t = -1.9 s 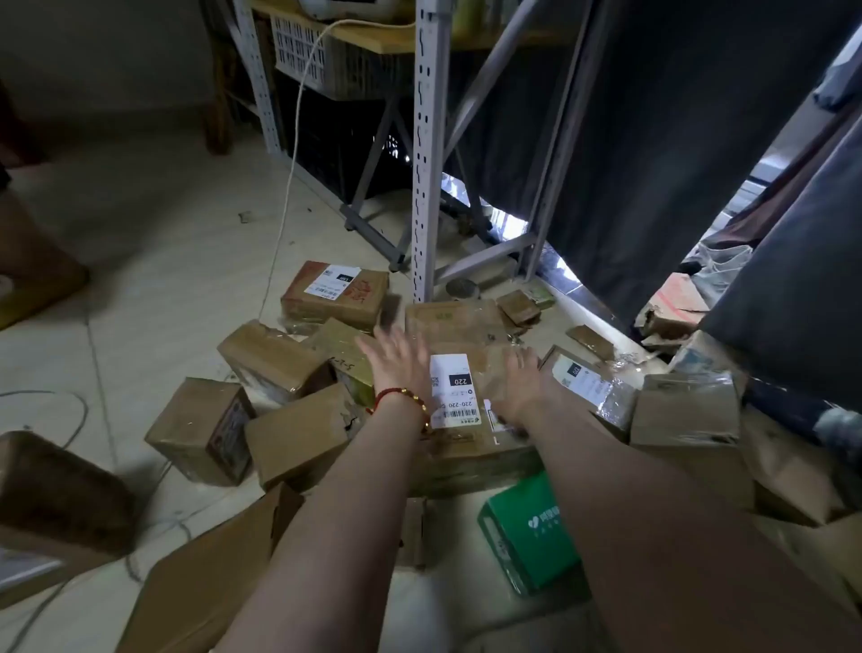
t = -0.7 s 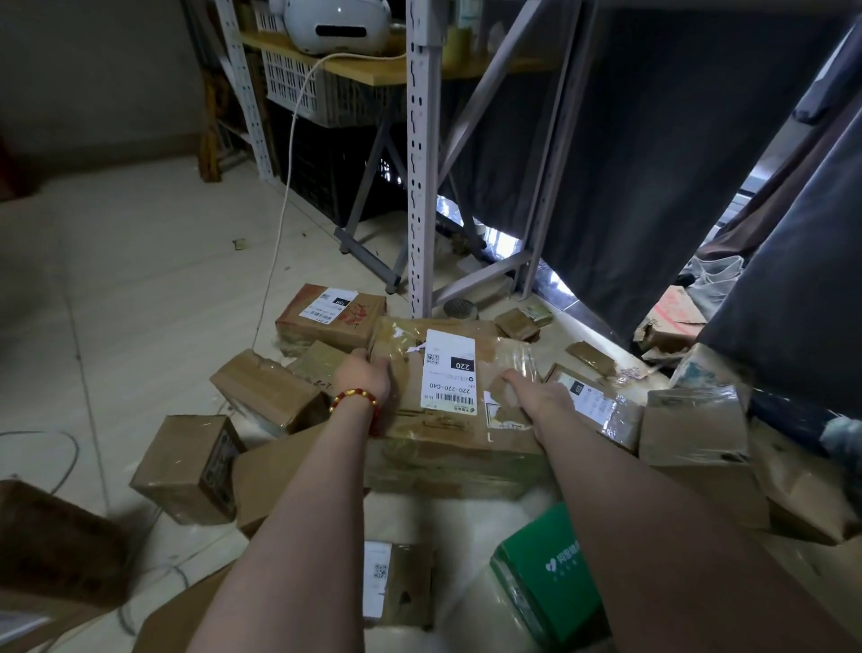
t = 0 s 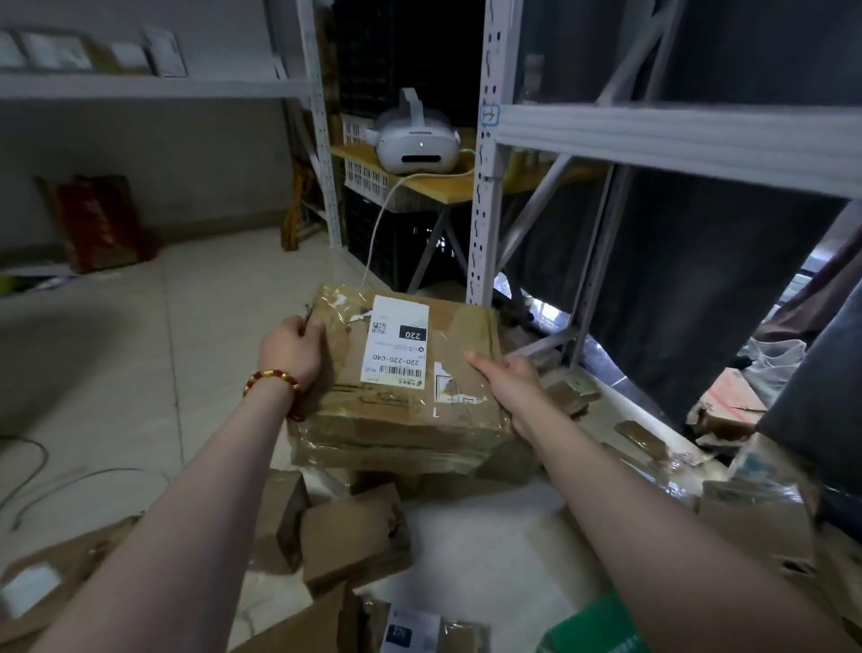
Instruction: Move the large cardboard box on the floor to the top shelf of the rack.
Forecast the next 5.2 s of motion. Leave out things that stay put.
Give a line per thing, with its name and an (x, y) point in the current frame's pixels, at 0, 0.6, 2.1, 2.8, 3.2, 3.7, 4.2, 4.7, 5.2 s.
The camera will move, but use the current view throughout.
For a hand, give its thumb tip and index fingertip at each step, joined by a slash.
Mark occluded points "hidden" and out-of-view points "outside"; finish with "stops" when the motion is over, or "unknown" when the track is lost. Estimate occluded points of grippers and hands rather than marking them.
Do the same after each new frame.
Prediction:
large taped cardboard box with 220 label: (401, 381) outside hidden hidden hidden hidden hidden hidden hidden
left hand: (316, 317)/(313, 341) outside unknown
right hand: (460, 346)/(471, 365) outside unknown

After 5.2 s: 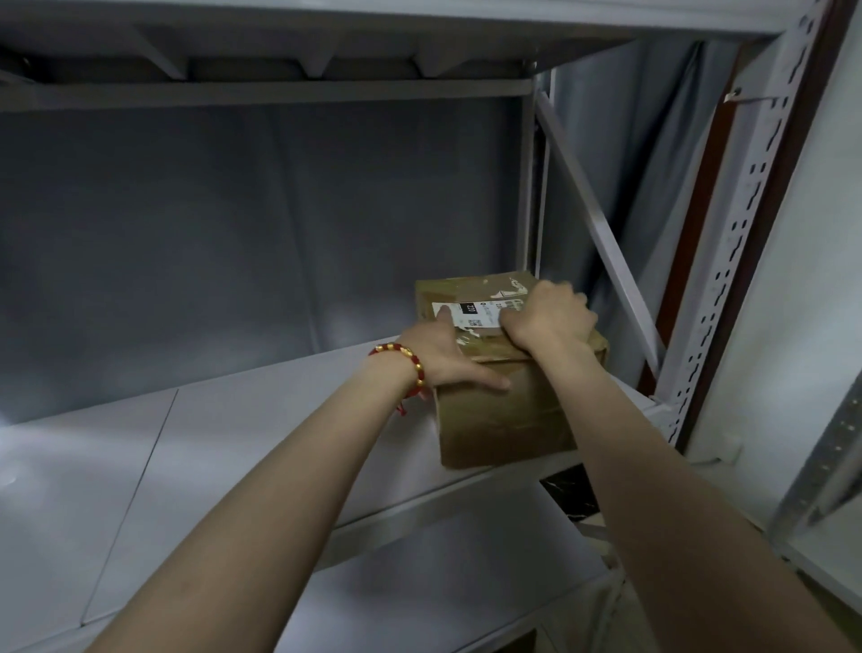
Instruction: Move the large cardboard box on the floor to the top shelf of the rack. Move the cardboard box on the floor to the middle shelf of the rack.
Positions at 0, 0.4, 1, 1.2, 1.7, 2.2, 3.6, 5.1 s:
large taped cardboard box with 220 label: (505, 370) (522, 360) (529, 348) (532, 348) (529, 330) (530, 291) (544, 307) hidden
left hand: (512, 376)/(459, 316) (540, 349)/(461, 295) (566, 337)/(479, 282) (544, 311)/(498, 315) (554, 335)/(501, 285) (524, 378)/(478, 302) (398, 423)/(396, 410) outside
right hand: (505, 309)/(541, 296) (544, 299)/(565, 293) (555, 286)/(572, 287) (543, 289)/(581, 275) (562, 277)/(602, 282) (558, 322)/(602, 311) (455, 400)/(484, 369) outside

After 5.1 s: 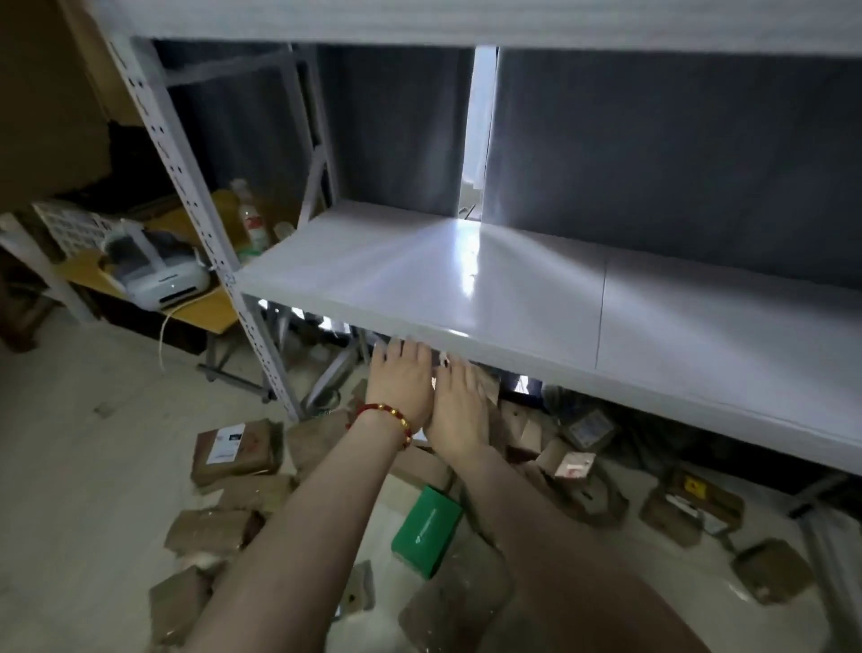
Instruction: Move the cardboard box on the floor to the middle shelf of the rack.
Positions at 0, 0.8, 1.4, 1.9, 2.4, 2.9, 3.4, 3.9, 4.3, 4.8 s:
long cardboard box with handwritten numbers: (455, 599) (455, 599) (455, 599) (455, 599) (455, 599) (422, 606) (423, 599) (405, 533) (380, 485) (318, 368)
green box with white lettering: (427, 530) (427, 530) (427, 530) (434, 539) (390, 509) (384, 496) stops
left hand: (425, 373)/(420, 347) (440, 488)/(428, 457) (455, 511)/(441, 492) (458, 520)/(443, 498) (430, 529)/(420, 526) (425, 537)/(412, 549) (405, 528)/(408, 540) (359, 476)/(382, 492) (343, 443)/(361, 444) (280, 315)/(300, 329)
right hand: (429, 404)/(437, 363) (449, 505)/(462, 476) (479, 504)/(494, 505) (479, 541)/(487, 537) (448, 535)/(449, 545) (441, 536)/(440, 555) (452, 528)/(453, 552) (438, 460)/(437, 457) (402, 421)/(404, 415) (353, 304)/(365, 295)

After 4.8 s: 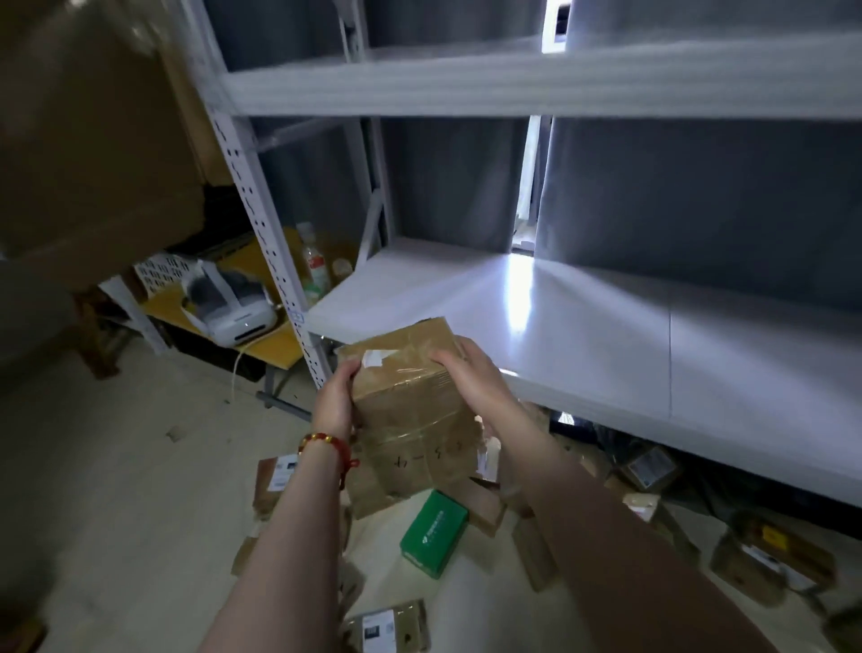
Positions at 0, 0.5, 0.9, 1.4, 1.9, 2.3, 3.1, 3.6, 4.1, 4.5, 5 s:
left hand: (361, 356)/(379, 369) outside outside outside outside outside unknown
right hand: (431, 345)/(439, 335) outside unknown

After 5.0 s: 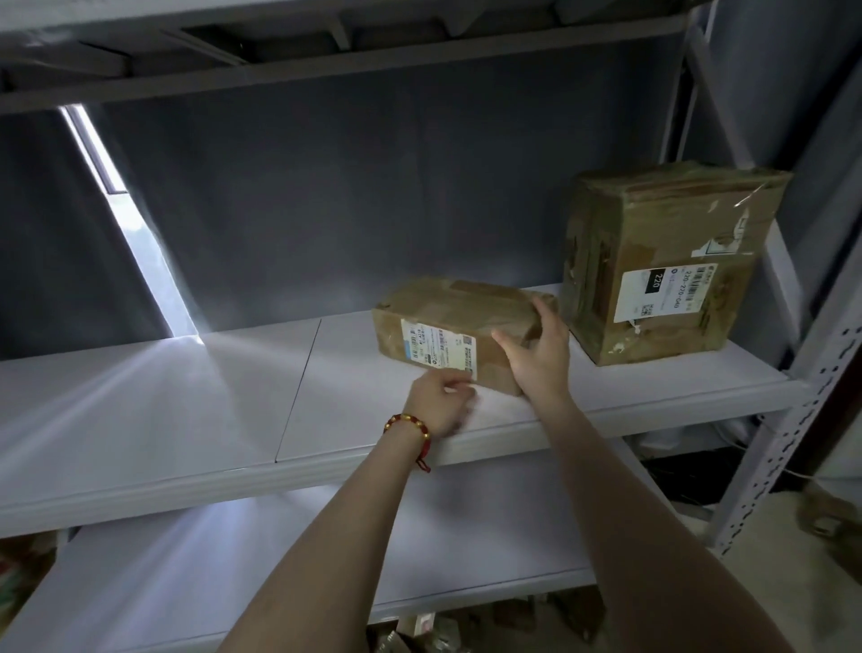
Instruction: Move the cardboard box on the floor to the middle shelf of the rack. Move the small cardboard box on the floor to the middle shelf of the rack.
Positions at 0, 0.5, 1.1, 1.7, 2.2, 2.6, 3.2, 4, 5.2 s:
long cardboard box with handwritten numbers: (461, 333) (463, 328) (502, 289) (569, 250) (564, 263) (568, 268) (574, 269) (560, 283) hidden
left hand: (469, 387)/(471, 378) (437, 334)/(444, 349) (504, 321)/(472, 310) (557, 323)/(532, 273) (543, 345)/(530, 297) (553, 348)/(540, 311) (557, 324)/(542, 288) (368, 444)/(358, 420) outside
right hand: (494, 328)/(531, 300) (492, 337)/(523, 314) (549, 329)/(567, 318) (574, 329)/(577, 333) (558, 352)/(571, 348) (560, 358)/(592, 338) (558, 349)/(591, 342) (401, 457)/(410, 456) outside

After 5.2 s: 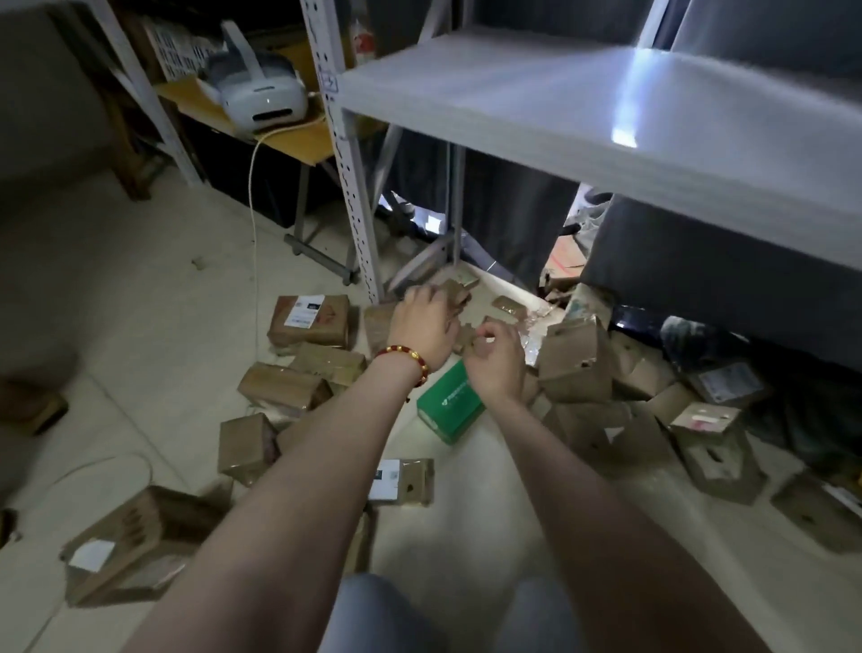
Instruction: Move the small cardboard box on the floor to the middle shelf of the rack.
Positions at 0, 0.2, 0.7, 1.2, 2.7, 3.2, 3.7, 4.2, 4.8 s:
small cardboard box with red-lettered label: (302, 431) (302, 431) (302, 431) (302, 431) (338, 285) hidden hidden hidden hidden
left hand: (455, 314)/(448, 295) (451, 368)/(441, 348) (454, 407)/(426, 378) (322, 422)/(313, 402) (352, 300)/(308, 304) outside unknown
right hand: (469, 346)/(472, 335) (457, 377)/(462, 364) (465, 407)/(476, 396) (361, 414)/(376, 403) (356, 282)/(392, 287) unknown

